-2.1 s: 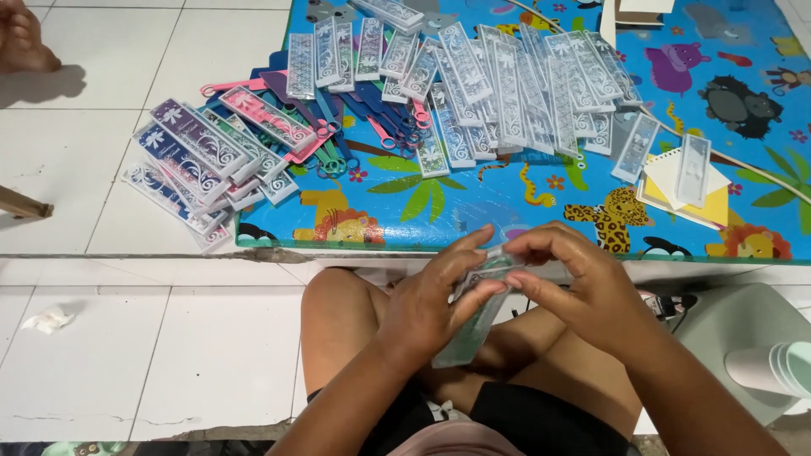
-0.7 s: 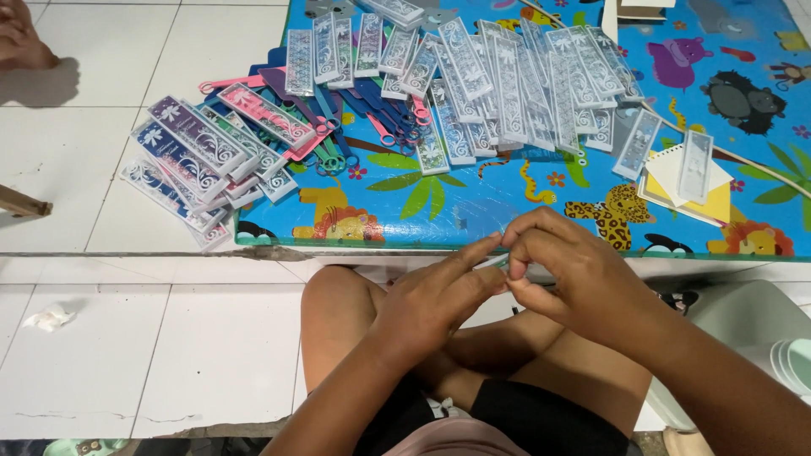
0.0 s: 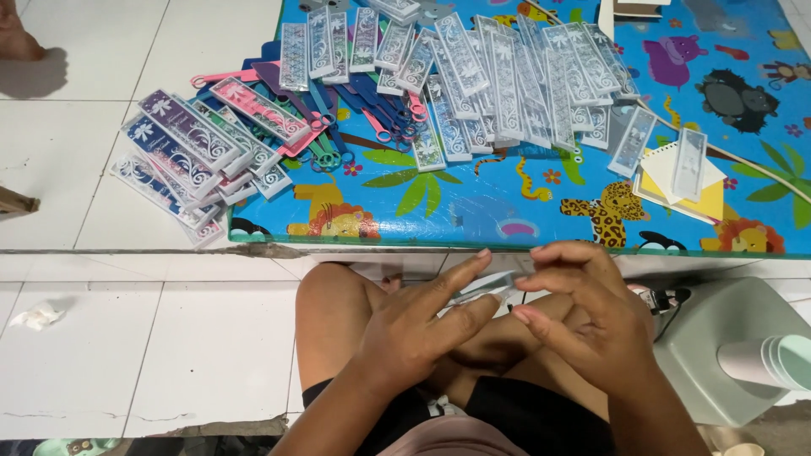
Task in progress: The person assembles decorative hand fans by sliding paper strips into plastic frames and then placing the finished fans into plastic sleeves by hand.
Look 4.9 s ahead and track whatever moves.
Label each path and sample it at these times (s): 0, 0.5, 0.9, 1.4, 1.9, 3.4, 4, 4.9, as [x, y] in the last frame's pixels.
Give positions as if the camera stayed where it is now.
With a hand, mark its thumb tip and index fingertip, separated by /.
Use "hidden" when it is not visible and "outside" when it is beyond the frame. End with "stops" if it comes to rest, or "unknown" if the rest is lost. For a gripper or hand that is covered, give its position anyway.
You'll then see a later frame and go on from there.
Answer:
clear patterned sleeve with green fan: [484, 289] [496, 289] [494, 295] [483, 338] [489, 367] [480, 379] [486, 382] [468, 333]
left hand: [470, 322]/[490, 302] [477, 306]/[500, 294] [489, 298]/[496, 295] [492, 302]/[496, 290] [496, 296]/[496, 297] [473, 295]/[481, 295] [487, 329]/[479, 282] [471, 308]/[474, 293]
right hand: [518, 308]/[521, 284] [509, 305]/[508, 289] [512, 298]/[512, 286] [516, 295]/[514, 282] [518, 306]/[516, 298] [538, 332]/[530, 325] [525, 333]/[516, 327] [544, 300]/[532, 301]

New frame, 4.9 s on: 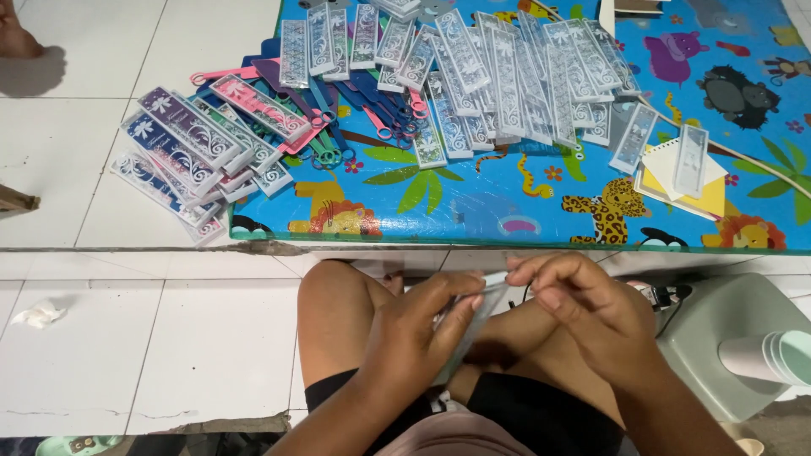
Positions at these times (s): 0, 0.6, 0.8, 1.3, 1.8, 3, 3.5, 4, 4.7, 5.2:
clear patterned sleeve with green fan: [470, 327] [449, 335] [462, 352] [460, 339] [440, 267] [415, 281] [412, 277] [411, 276] [436, 281] [433, 282]
left hand: [473, 302]/[477, 287] [471, 277]/[475, 260] [475, 276]/[476, 259] [478, 283]/[480, 266] [469, 288]/[484, 272] [486, 289]/[475, 273] [480, 290]/[476, 268] [483, 287]/[476, 275] [492, 289]/[460, 273] [483, 292]/[469, 274]
right hand: [546, 294]/[534, 294] [508, 282]/[494, 283] [501, 276]/[490, 268] [504, 271]/[499, 264] [528, 264]/[520, 261] [497, 286]/[489, 288] [492, 274]/[485, 275] [487, 283]/[486, 280] [495, 320]/[496, 271] [506, 308]/[480, 279]

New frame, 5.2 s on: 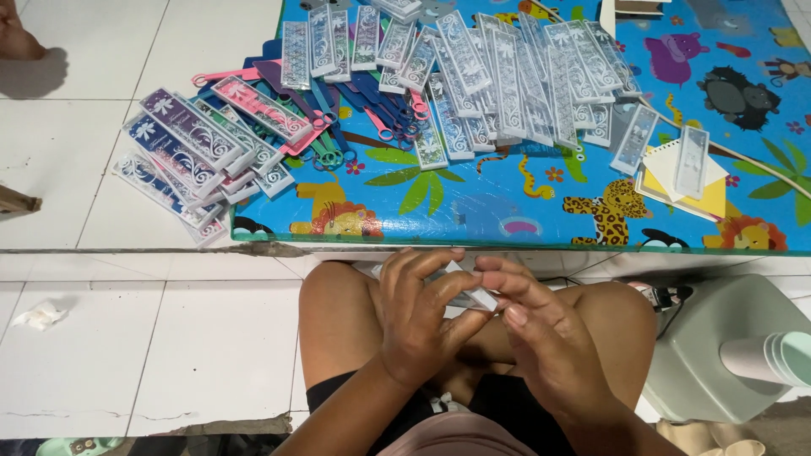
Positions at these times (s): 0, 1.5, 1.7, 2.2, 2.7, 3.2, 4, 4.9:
clear patterned sleeve with green fan: [437, 284] [456, 287] [460, 289] [461, 291] [381, 245] [201, 99] [230, 108] [230, 108]
clear sleeve with white floral pattern: [428, 134] [428, 134] [428, 134] [428, 134] [428, 134] [428, 134] [441, 180] [430, 281]
left hand: [487, 293]/[473, 276] [476, 290]/[481, 267] [479, 295]/[480, 268] [486, 299]/[483, 266] [441, 282]/[462, 238] [242, 158]/[295, 114] [428, 309]/[432, 295] [373, 243]/[413, 213]
right hand: [511, 310]/[484, 281] [474, 334]/[497, 268] [489, 347]/[492, 286] [516, 324]/[491, 271] [481, 357]/[476, 329] [461, 330]/[445, 310] [450, 265]/[446, 233] [455, 354]/[468, 323]

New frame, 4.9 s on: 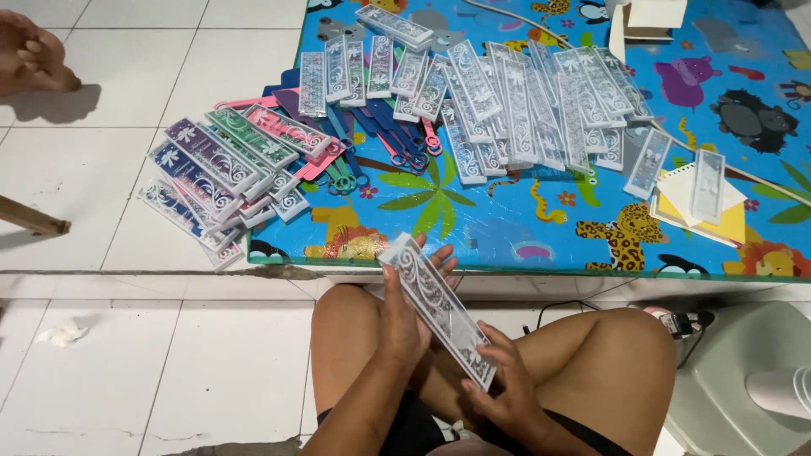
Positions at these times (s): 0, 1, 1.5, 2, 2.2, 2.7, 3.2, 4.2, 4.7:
clear sleeve with white floral pattern: [440, 310] [403, 305] [439, 248] [409, 279] [408, 279] [397, 279] [350, 268] [353, 265] [375, 249]
blue folded fan with ring handle: hidden hidden hidden hidden hidden hidden hidden [438, 237] [465, 274]
left hand: [383, 270]/[423, 238] [481, 327]/[471, 275] [469, 331]/[466, 302] [412, 275]/[457, 284] [414, 277]/[452, 283] [401, 277]/[442, 291] [352, 276]/[394, 274] [357, 271]/[400, 268] [383, 256]/[401, 245]
right hand: [465, 381]/[478, 349] [491, 319]/[493, 277] [504, 289]/[503, 274] [467, 344]/[452, 335] [459, 341]/[445, 335] [436, 340]/[433, 333] [419, 230]/[406, 210] [470, 292]/[463, 269] [501, 343]/[494, 321]

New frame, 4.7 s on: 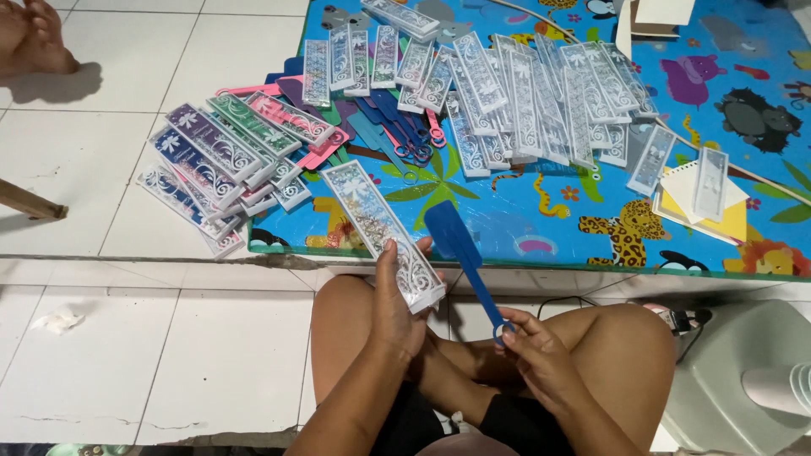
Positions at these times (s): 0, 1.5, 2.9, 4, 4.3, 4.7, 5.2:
clear sleeve with white floral pattern: [384, 236] [390, 218] [452, 247] [460, 272] [462, 270] [468, 279] [502, 338]
blue folded fan with ring handle: [469, 266] [489, 349] [479, 313] [460, 274] [462, 273] [468, 279] [502, 338]
left hand: [390, 244]/[407, 235] [402, 235]/[445, 231] [434, 265]/[506, 272] [450, 283]/[506, 286] [452, 282]/[500, 277] [487, 306]/[505, 337] [521, 339]/[513, 306]
right hand: [504, 335]/[498, 313] [529, 396]/[506, 373] [514, 450]/[530, 390] [506, 365]/[509, 336] [504, 362]/[513, 336] [538, 312]/[529, 296] [542, 304]/[524, 308]

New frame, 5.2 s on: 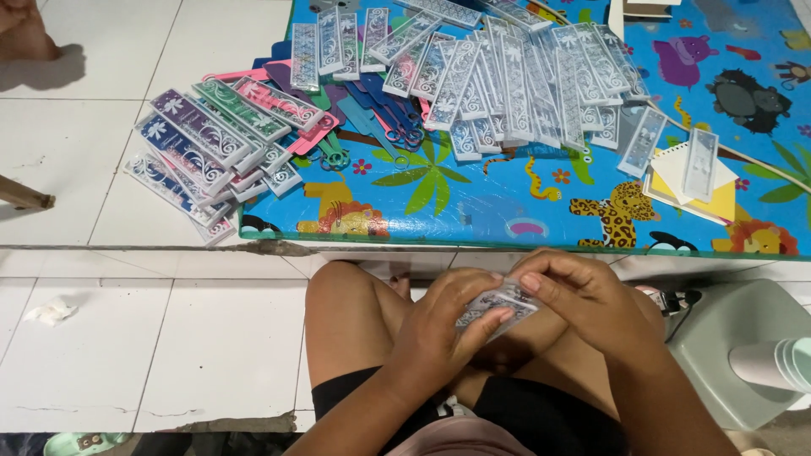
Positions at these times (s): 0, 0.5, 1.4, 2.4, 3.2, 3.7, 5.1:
clear sleeve with white floral pattern: [488, 314] [490, 350] [485, 340] [494, 375] [488, 386] [484, 385] [468, 304]
blue folded fan with ring handle: [488, 314] [490, 350] [485, 340] [494, 375] [488, 386] [484, 385] [468, 304]
left hand: [506, 314]/[498, 282] [510, 323]/[508, 293] [502, 309]/[492, 288] [502, 335]/[484, 305] [489, 338]/[490, 319] [486, 331]/[488, 316] [485, 309]/[482, 276]
right hand: [528, 281]/[511, 285] [520, 281]/[511, 291] [533, 284]/[518, 284] [503, 320]/[496, 311] [503, 332]/[503, 320] [501, 328]/[501, 316] [497, 288]/[503, 284]

